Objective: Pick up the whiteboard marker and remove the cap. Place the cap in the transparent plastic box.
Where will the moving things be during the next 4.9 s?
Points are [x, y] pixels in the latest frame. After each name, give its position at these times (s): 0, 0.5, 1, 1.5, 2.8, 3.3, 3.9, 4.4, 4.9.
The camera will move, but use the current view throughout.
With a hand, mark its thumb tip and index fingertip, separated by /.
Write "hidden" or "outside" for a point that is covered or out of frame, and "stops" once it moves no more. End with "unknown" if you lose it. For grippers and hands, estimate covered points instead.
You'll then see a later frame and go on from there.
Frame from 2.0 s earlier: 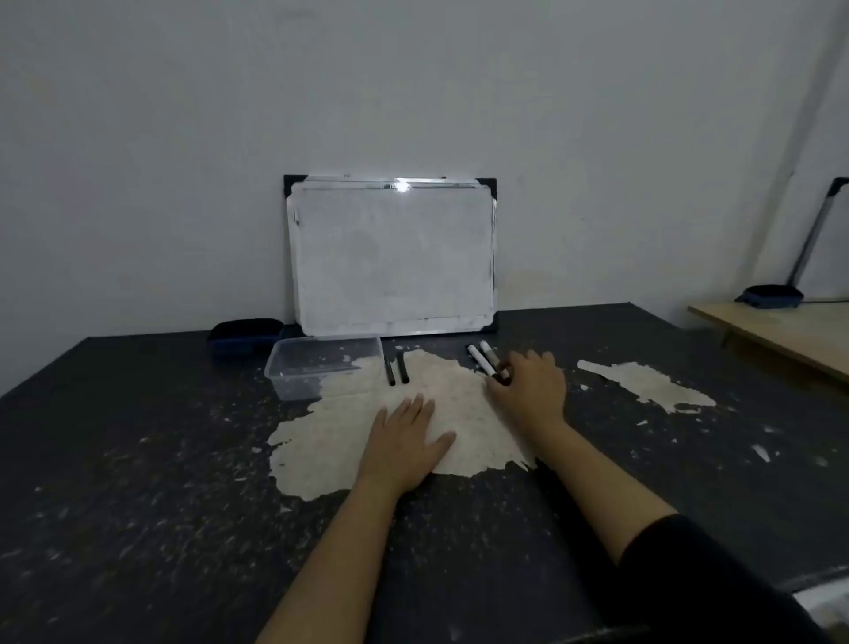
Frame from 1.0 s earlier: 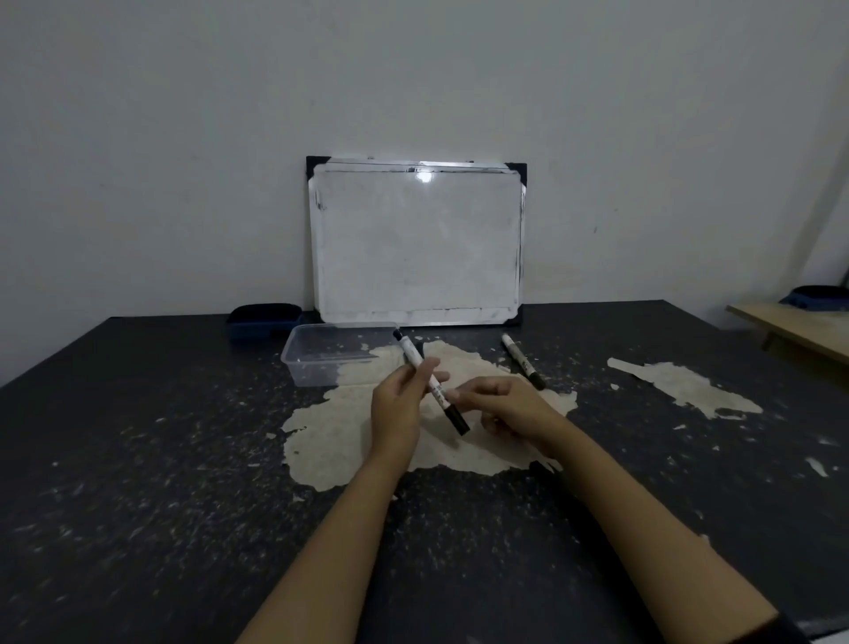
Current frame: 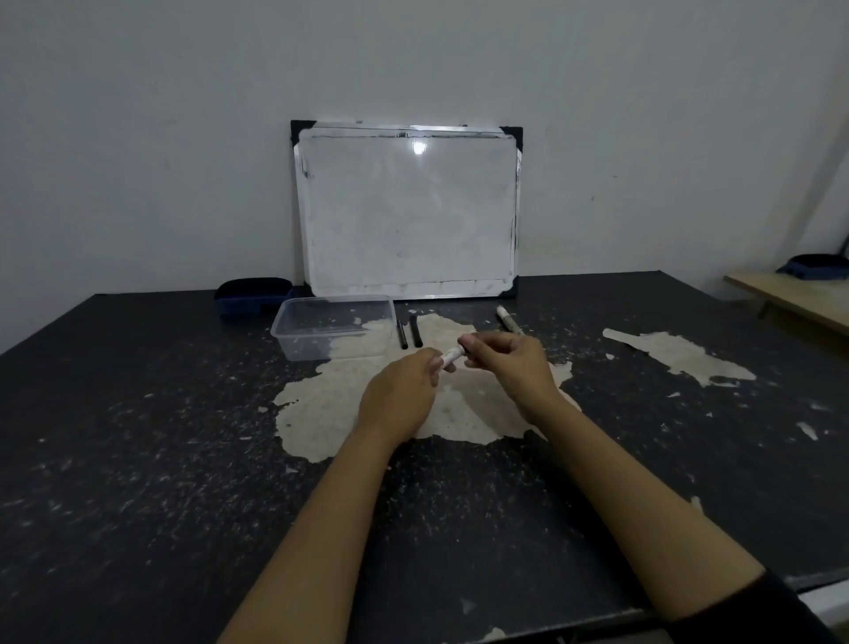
white marker with black cap: [442, 361] [420, 390] [429, 368] [455, 336] [478, 289] [415, 288] [422, 297] [410, 299] [375, 308]
small black end cap: [468, 345] [479, 337] [485, 362] hidden [486, 363] stops
dark grey ink cartridge: hidden hidden hidden hidden [399, 344] [332, 269] [342, 303] [351, 330] [351, 330]
left hand: [433, 350]/[449, 365] [437, 360]/[459, 360] [420, 339]/[435, 335] [434, 341]/[443, 346] [401, 341]/[414, 346] [343, 283]/[342, 295] [339, 339]/[313, 331] [354, 288]/[347, 302] [365, 276]/[374, 294]
right hand: [468, 340]/[463, 341] [487, 331]/[482, 330] [484, 365]/[493, 354] [460, 337]/[456, 327] [493, 283]/[483, 286] [416, 294]/[409, 301] [422, 302]/[418, 306] [413, 307]/[419, 312] [399, 315]/[396, 326]

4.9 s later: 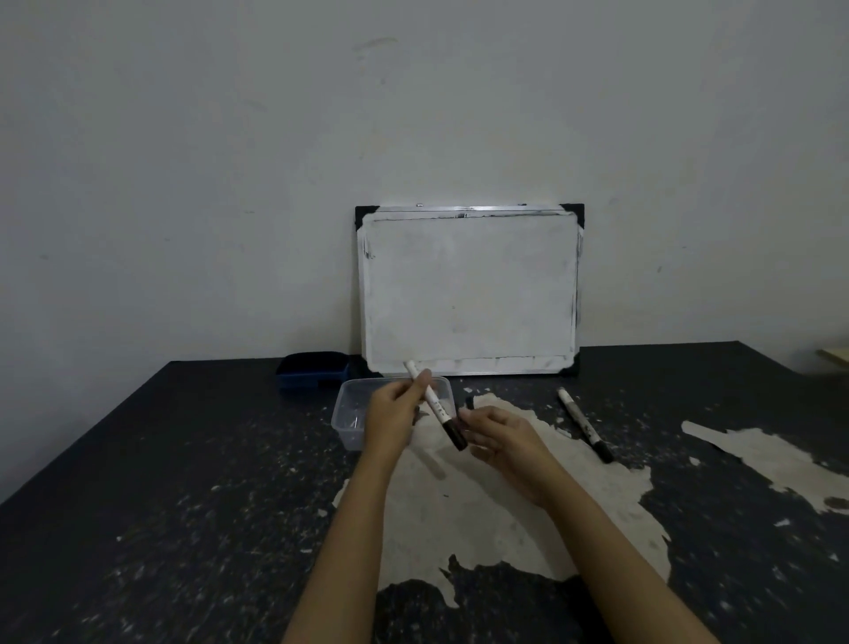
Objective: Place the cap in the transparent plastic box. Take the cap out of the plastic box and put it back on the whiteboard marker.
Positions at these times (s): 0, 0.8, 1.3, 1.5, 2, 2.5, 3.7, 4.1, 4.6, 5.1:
white marker with black cap: [436, 405] [421, 399] [437, 406] [436, 405] [455, 419] [479, 424] [483, 442] [483, 441] [478, 445] [477, 449]
small black end cap: [553, 467] [553, 467] [553, 467] [553, 467] [553, 467] [553, 467] [516, 389] [515, 386] [514, 398] [514, 407]
thin black ink cartridge: [461, 412] [464, 398] [491, 346] [487, 356] [487, 360] hidden hidden hidden hidden hidden
left hand: [427, 373]/[435, 388] [423, 363]/[435, 373] [451, 375]/[459, 373] [452, 377]/[459, 375] [470, 390]/[479, 389] [486, 392]/[502, 393] [496, 409]/[515, 414] [495, 406]/[514, 411] [492, 411]/[515, 420] [500, 405]/[506, 436]
right hand: [461, 415]/[457, 424] [474, 412]/[482, 414] [513, 345]/[505, 342] [511, 350]/[503, 350] [486, 363]/[489, 350] [525, 412]/[532, 414] [523, 390]/[520, 379] [524, 393]/[520, 382] [522, 406]/[514, 390] [514, 395]/[512, 403]

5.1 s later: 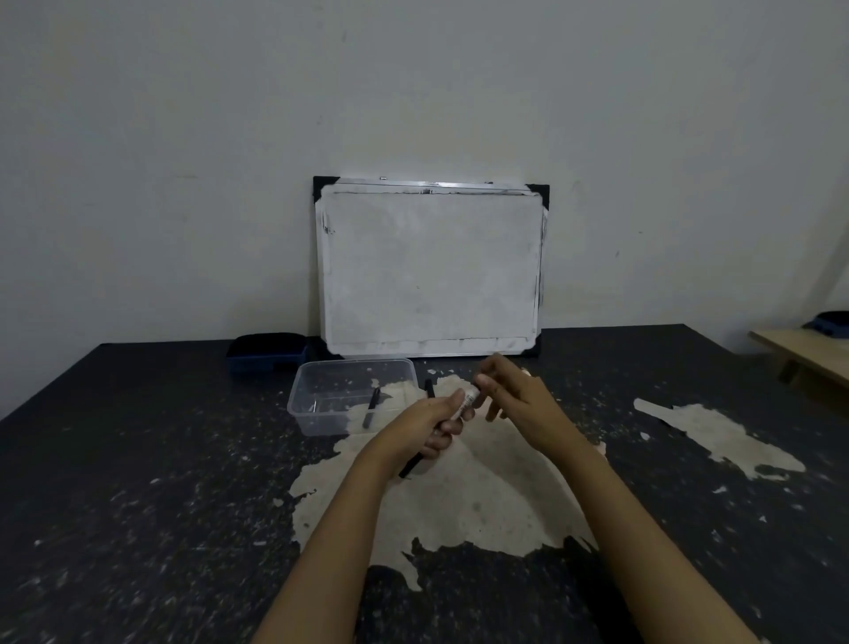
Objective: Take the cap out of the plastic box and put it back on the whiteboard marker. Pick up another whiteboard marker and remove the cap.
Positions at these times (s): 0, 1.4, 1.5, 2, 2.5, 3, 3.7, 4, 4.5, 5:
white marker with black cap: [442, 430] [495, 428] [500, 428] [511, 390] [514, 395] stops
worn off-white marker with black cap: hidden hidden hidden [539, 392] [541, 395] [533, 381] [457, 426] [462, 421] [448, 406] [483, 399]
small black end cap: [479, 388] hidden hidden [500, 352] [503, 367] stops
small off-white end cap: hidden hidden hidden [549, 366] [550, 366] [536, 338] [438, 376] [445, 386] [439, 386] hidden
left hand: [464, 386]/[470, 417] [507, 422]/[516, 427] [513, 431]/[521, 425] [526, 391]/[512, 397] [535, 394]/[496, 388] [488, 375]/[493, 386] [426, 359]/[452, 367] [431, 370]/[457, 374] [427, 364]/[442, 377] [436, 377]/[451, 378]
right hand: [478, 375]/[476, 383] [511, 368]/[508, 378] [514, 370]/[515, 376] [544, 386]/[549, 397] [543, 392]/[543, 402] [539, 381]/[536, 382] [457, 416]/[432, 424] [461, 408]/[459, 437] [447, 411]/[452, 440] [493, 397]/[476, 430]

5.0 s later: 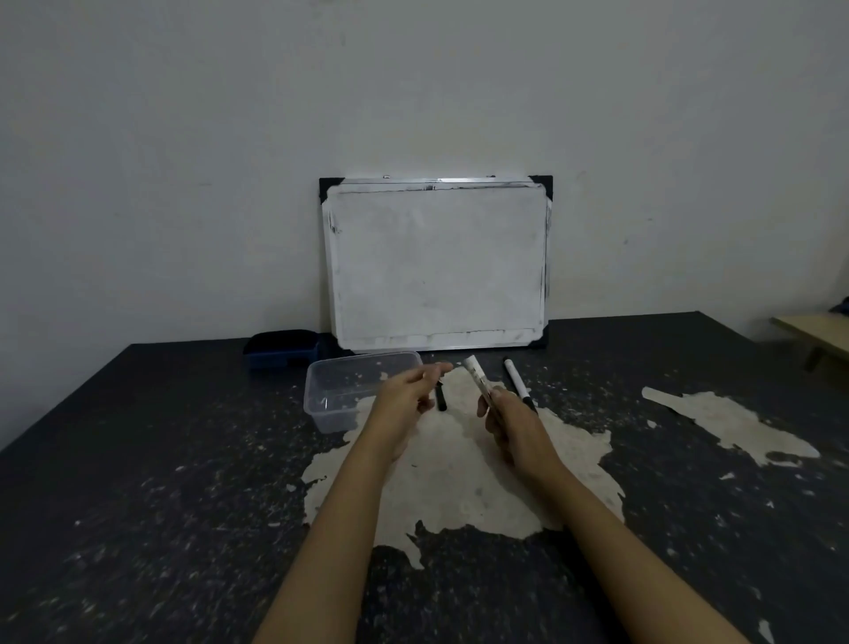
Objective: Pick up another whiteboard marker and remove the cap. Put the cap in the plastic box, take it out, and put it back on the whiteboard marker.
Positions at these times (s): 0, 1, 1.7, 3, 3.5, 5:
worn off-white marker with black cap: [486, 389] [492, 385] [485, 362] [513, 364] [506, 360] [411, 376]
dark grey ink cartridge: hidden hidden hidden [404, 343] hidden [382, 395]
left hand: [438, 369]/[454, 369] [481, 433]/[483, 428] [450, 391]/[486, 400] [400, 365]/[410, 368] [365, 402]/[347, 395] [413, 327]/[416, 330]
right hand: [495, 387]/[479, 419] [500, 388]/[498, 369] [479, 370]/[467, 368] [505, 365]/[509, 354] [501, 364]/[501, 353] [453, 387]/[458, 391]

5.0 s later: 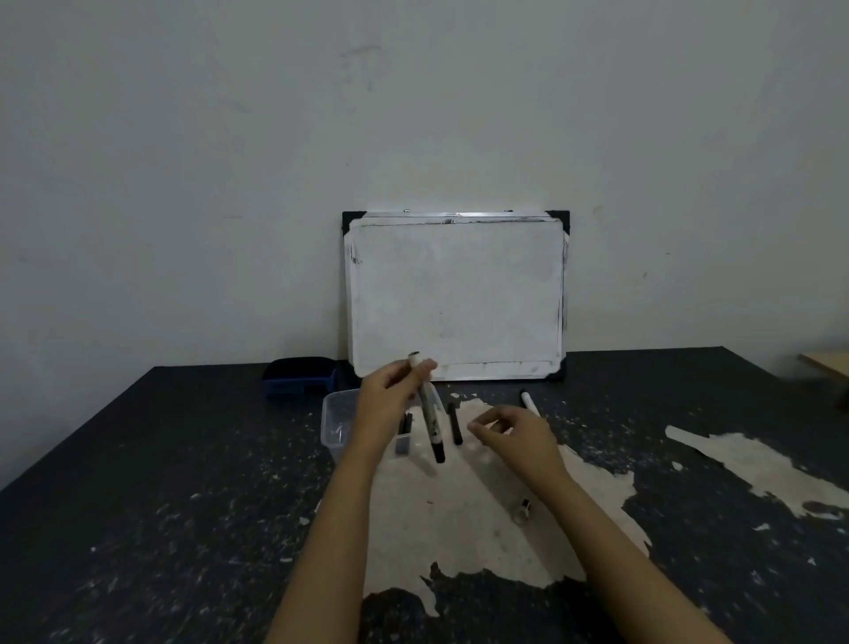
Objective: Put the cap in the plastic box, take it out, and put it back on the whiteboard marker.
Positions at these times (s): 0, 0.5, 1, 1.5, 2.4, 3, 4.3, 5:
worn off-white marker with black cap: [428, 409] [413, 404] [411, 424] [416, 425] [454, 434] [462, 442] [460, 447] [479, 414]
small off-white end cap: [523, 511] [523, 511] [523, 511] [523, 511] [523, 511] [516, 520] [487, 393] [498, 404]
thick black ink cartridge: [455, 425] [458, 413] [466, 357] [467, 368] hidden hidden hidden hidden
left hand: [431, 360]/[435, 362] [417, 356]/[423, 354] [437, 370]/[436, 367] [447, 383]/[454, 384] [466, 385]/[480, 386] [470, 388]/[486, 393] [482, 396]/[495, 402] [494, 410]/[489, 414]
right hand: [470, 421]/[475, 425] [463, 424]/[471, 424] [491, 354]/[485, 347] [484, 359]/[472, 357] [516, 383]/[479, 371] [519, 521]/[507, 504] [498, 387]/[489, 376] [499, 397]/[497, 395]

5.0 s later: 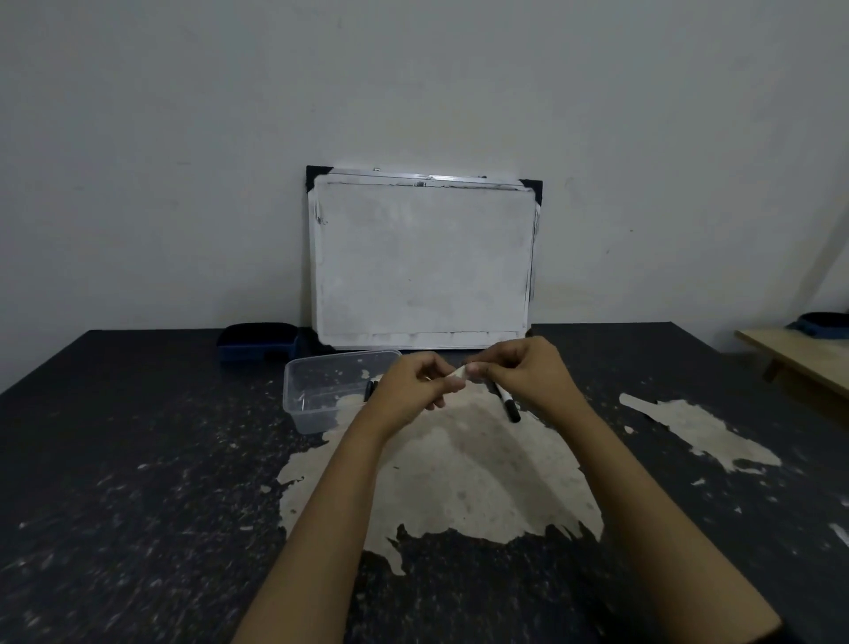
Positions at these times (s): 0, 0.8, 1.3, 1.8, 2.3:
worn off-white marker with black cap: [448, 381] [445, 413] [473, 408] [525, 394] [519, 390]
small off-white end cap: [471, 368] [484, 375] [457, 350] [519, 350] [506, 359]
left hand: [464, 377]/[458, 381] [477, 374]/[481, 390] [469, 362]/[471, 368] [484, 396]/[490, 391] [498, 408]/[465, 385]
right hand: [468, 364]/[467, 362] [486, 354]/[490, 386] [471, 407]/[474, 402] [523, 390]/[529, 393] [519, 386]/[524, 392]

